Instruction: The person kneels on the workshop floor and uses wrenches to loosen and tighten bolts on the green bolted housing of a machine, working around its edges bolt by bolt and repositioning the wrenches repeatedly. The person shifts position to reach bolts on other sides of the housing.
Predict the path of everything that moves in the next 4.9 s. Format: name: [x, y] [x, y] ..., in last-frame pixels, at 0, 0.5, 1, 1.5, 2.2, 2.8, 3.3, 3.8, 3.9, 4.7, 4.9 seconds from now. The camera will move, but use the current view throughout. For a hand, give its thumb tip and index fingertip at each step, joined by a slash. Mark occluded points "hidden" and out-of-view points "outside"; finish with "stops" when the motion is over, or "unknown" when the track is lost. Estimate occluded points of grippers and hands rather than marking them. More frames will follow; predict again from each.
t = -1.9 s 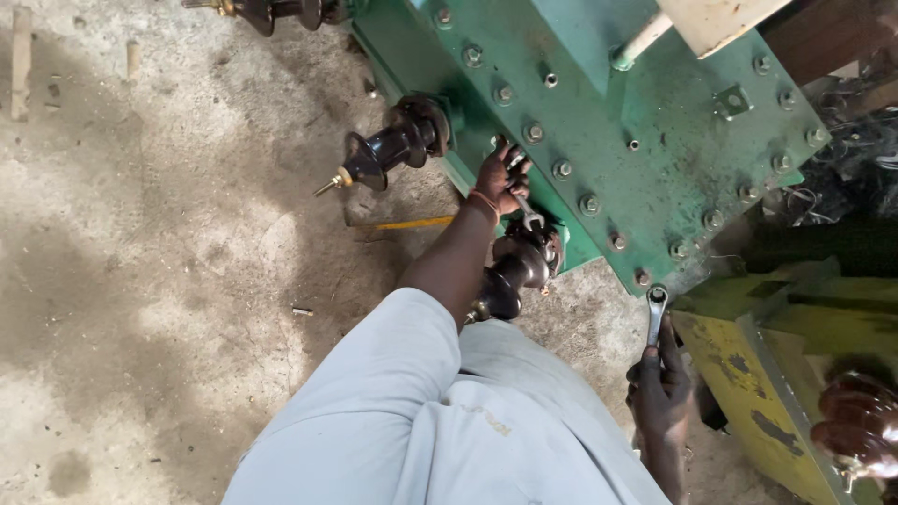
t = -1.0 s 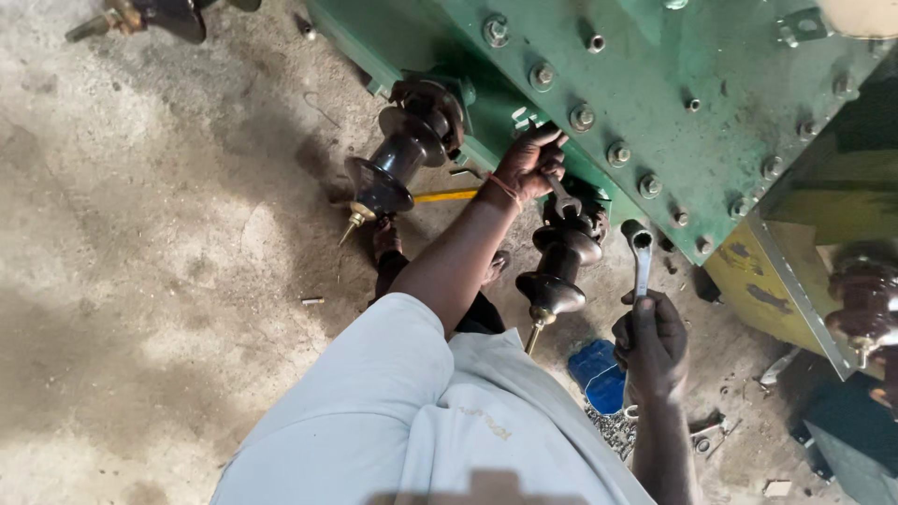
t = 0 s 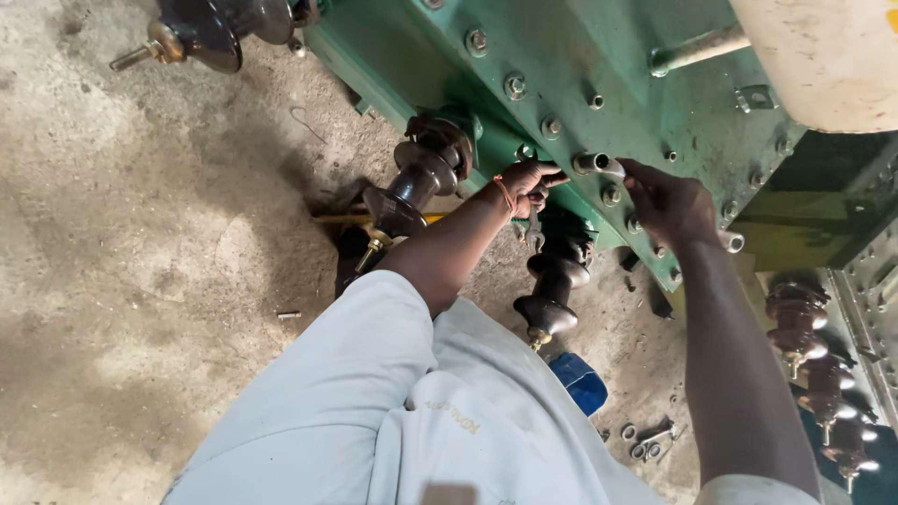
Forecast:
open-end wrench: [532, 210] [525, 213] [510, 222] [528, 203] [534, 218] [543, 225] [552, 219] [542, 248] [551, 238] [544, 240] [540, 239]
long ring spanner with socket end: [659, 199] [653, 203] [642, 199] [662, 182] [660, 187] [628, 225] [574, 222] [541, 167] [542, 168] [533, 170] [550, 120]
left hand: [573, 160]/[569, 167] [573, 163]/[569, 171] [544, 185]/[548, 188] [564, 181]/[570, 176] [563, 189]/[567, 180] [569, 189]/[568, 178] [569, 186]/[567, 177] [573, 172]/[571, 175] [579, 181]/[576, 183] [575, 189]/[569, 188] [569, 195]/[569, 187]
right hand: [625, 182]/[628, 162] [627, 181]/[628, 163] [621, 181]/[626, 161] [635, 176]/[633, 158] [632, 175]/[628, 157] [618, 188]/[618, 176] [602, 180]/[599, 184] [583, 151]/[575, 145] [594, 151]/[571, 154] [549, 166]/[559, 163] [568, 129]/[580, 146]

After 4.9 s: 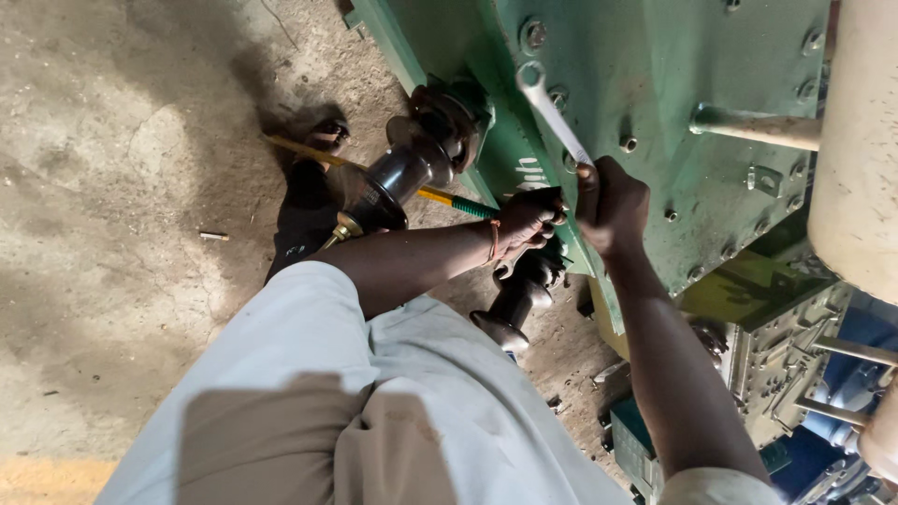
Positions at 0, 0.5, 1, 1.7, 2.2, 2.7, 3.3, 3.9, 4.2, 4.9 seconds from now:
long ring spanner with socket end: [572, 144] [675, 129] [718, 152] [744, 377] [662, 382] [678, 254] [698, 179] [675, 218] [660, 237] [577, 247]
left hand: [560, 218]/[562, 210] [560, 217]/[562, 209] [565, 213]/[567, 204] [562, 207]/[561, 200] [562, 205]/[563, 198] [563, 210]/[574, 199] [563, 213]/[569, 202] [564, 214]/[567, 205] [561, 212]/[566, 206] [550, 189]/[538, 205]
right hand: [589, 163]/[592, 182] [675, 138]/[636, 173] [704, 176]/[681, 197] [687, 370]/[679, 370] [709, 394]/[708, 374] [636, 226]/[643, 211] [629, 213]/[611, 202] [620, 213]/[611, 197] [619, 205]/[624, 217] [591, 216]/[572, 222]

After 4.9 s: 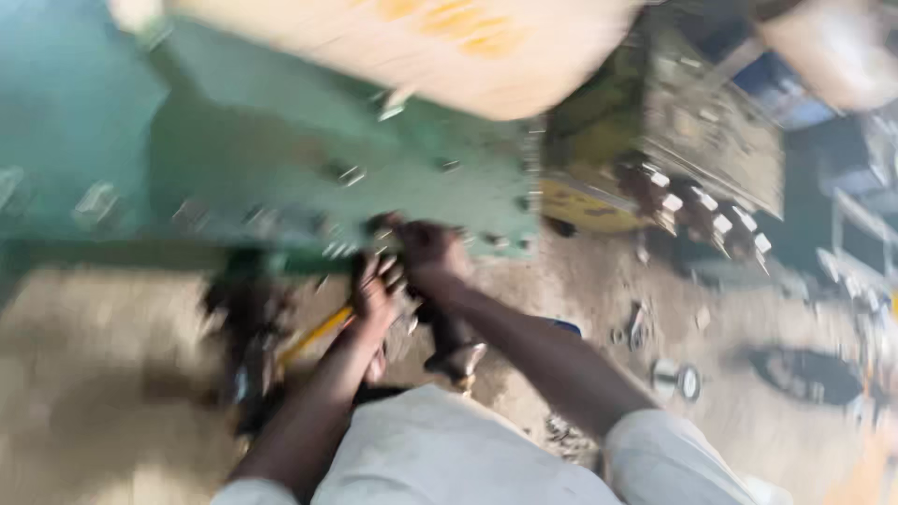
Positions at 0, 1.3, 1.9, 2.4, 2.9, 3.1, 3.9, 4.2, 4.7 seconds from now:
open-end wrench: [400, 306] [359, 293] [376, 281] [367, 286] [372, 296] [375, 293] [373, 295] [378, 292] [375, 299]
long ring spanner with socket end: [425, 252] [450, 252] [441, 233] [428, 210] [479, 200] [499, 212] [440, 162] [447, 176] [458, 203]
left hand: [367, 241]/[375, 257] [366, 223]/[370, 220] [374, 227]/[380, 243] [371, 226]/[371, 232] [374, 227]/[378, 229] [384, 224]/[386, 232] [383, 224]/[382, 235] [384, 221]/[382, 232] [375, 227]/[383, 236]
right hand: [405, 228]/[405, 242] [390, 236]/[389, 230] [393, 220]/[386, 203] [364, 223]/[369, 195] [447, 201]/[442, 186] [436, 231]/[426, 210] [414, 222]/[389, 222] [414, 224]/[381, 217] [410, 229]/[389, 212]

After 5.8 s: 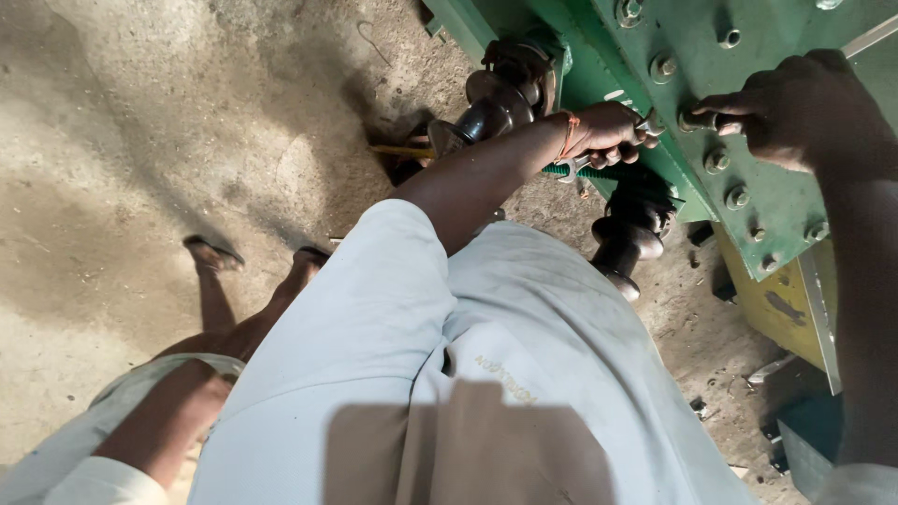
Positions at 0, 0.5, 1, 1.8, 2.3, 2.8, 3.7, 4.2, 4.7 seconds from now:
open-end wrench: [603, 149] [602, 142] [625, 170] [658, 167] [665, 179] [614, 130] [614, 129] [642, 138] [676, 135]
long ring spanner with socket end: [807, 73] [813, 82] [804, 83] [788, 151] [729, 160] [746, 98] [786, 41] [726, 64] [733, 64]
left hand: [651, 144]/[662, 150] [649, 135]/[653, 148] [670, 141]/[676, 156] [667, 149]/[673, 154] [681, 148]/[689, 138] [656, 56]/[651, 81] [651, 66]/[658, 76] [664, 80]/[685, 70] [694, 70]/[709, 79]
right hand: [760, 125]/[705, 108] [762, 128]/[712, 109] [759, 123]/[718, 111] [741, 125]/[719, 120] [727, 120]/[728, 113] [698, 52]/[699, 35] [704, 54]/[668, 43] [735, 77]/[714, 76] [772, 89]/[746, 90]

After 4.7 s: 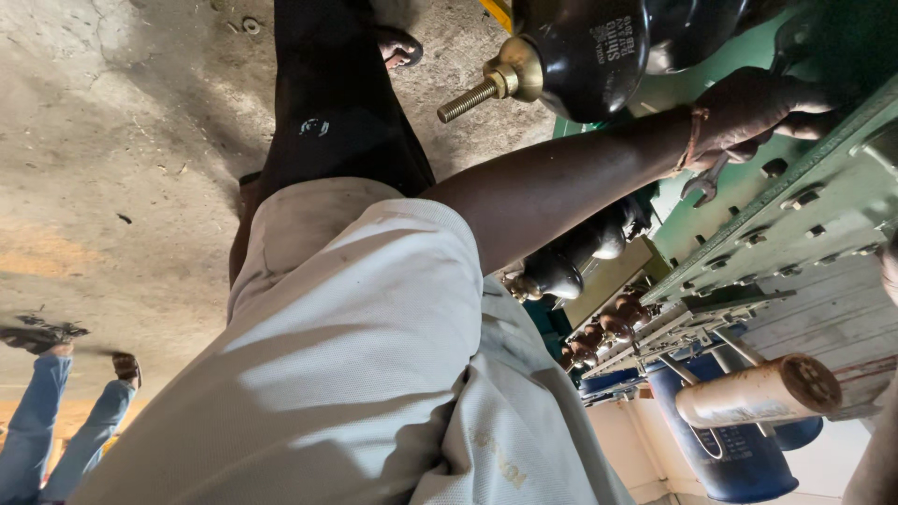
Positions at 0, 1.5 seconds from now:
left hand: [826, 103]/[817, 122] [828, 110]/[822, 79]

